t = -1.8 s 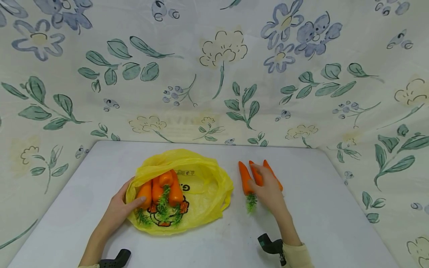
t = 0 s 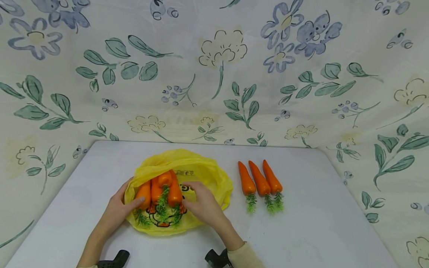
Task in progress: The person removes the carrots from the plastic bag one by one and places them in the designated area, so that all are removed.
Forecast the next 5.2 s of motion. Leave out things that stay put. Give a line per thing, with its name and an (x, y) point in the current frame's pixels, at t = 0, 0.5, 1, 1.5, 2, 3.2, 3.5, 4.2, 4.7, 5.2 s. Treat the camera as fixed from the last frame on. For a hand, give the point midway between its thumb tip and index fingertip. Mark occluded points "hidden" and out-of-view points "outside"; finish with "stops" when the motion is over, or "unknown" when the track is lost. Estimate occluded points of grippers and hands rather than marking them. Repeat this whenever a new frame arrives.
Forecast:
orange toy carrot with green leaves: (174, 191) (174, 191) (174, 189) (175, 188) (177, 186) (183, 184) (181, 185) (185, 184) (186, 184) (190, 184)
right hand: (172, 191) (160, 193) (161, 193) (164, 192) (165, 191) (172, 188) (171, 188) (175, 188) (176, 189) (181, 188)

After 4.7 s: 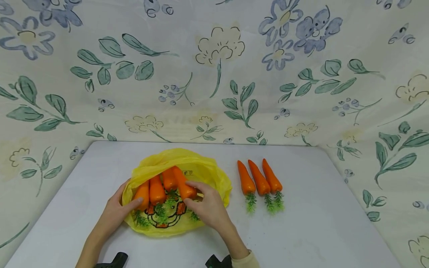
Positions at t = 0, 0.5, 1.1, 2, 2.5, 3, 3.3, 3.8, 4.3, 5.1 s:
orange toy carrot with green leaves: (184, 185) (188, 185) (197, 183) (209, 177) (221, 170) (233, 167) (246, 164) (261, 163) (276, 163) (292, 172)
right hand: (174, 190) (179, 189) (190, 187) (205, 181) (216, 176) (227, 172) (240, 169) (253, 167) (268, 167) (283, 174)

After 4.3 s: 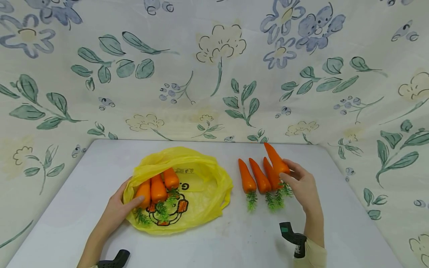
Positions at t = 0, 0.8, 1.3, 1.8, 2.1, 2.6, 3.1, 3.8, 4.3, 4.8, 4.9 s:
orange toy carrot with green leaves: (277, 162) (293, 171) (285, 174) (282, 175) stops
right hand: (269, 166) (284, 173) (278, 179) (275, 178) (275, 177) (277, 175) (276, 173) (267, 171) (248, 169) (233, 165) (229, 163)

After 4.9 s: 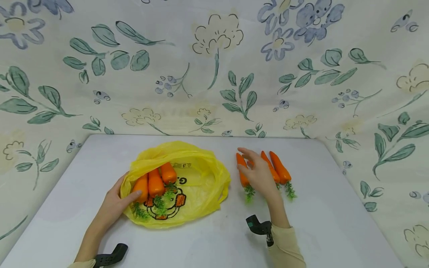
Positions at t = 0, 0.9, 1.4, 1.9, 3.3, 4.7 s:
right hand: (226, 157) (200, 164) (194, 166) (186, 170) (171, 176) (157, 173)

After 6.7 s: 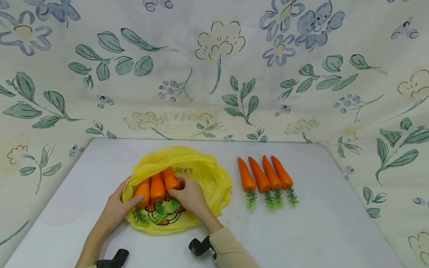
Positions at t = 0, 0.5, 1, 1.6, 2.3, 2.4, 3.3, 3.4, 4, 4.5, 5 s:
orange toy carrot with green leaves: (171, 179) (172, 180) (168, 184) (169, 184) (174, 186) (175, 186) (192, 180) (193, 179) (202, 180) (206, 180) (216, 176)
right hand: (162, 181) (163, 183) (161, 187) (163, 188) (169, 191) (170, 191) (187, 184) (188, 184) (199, 183) (205, 182) (216, 179)

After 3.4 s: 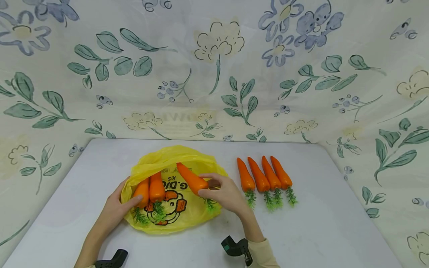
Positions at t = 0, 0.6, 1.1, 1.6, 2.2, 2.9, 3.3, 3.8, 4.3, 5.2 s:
orange toy carrot with green leaves: (192, 179) (201, 180) (205, 180) (215, 176) (223, 170) (235, 166) (242, 164) (250, 162) (258, 161) (277, 159)
right hand: (187, 184) (198, 183) (204, 182) (215, 180) (222, 175) (233, 170) (238, 169) (246, 166) (254, 165) (272, 164)

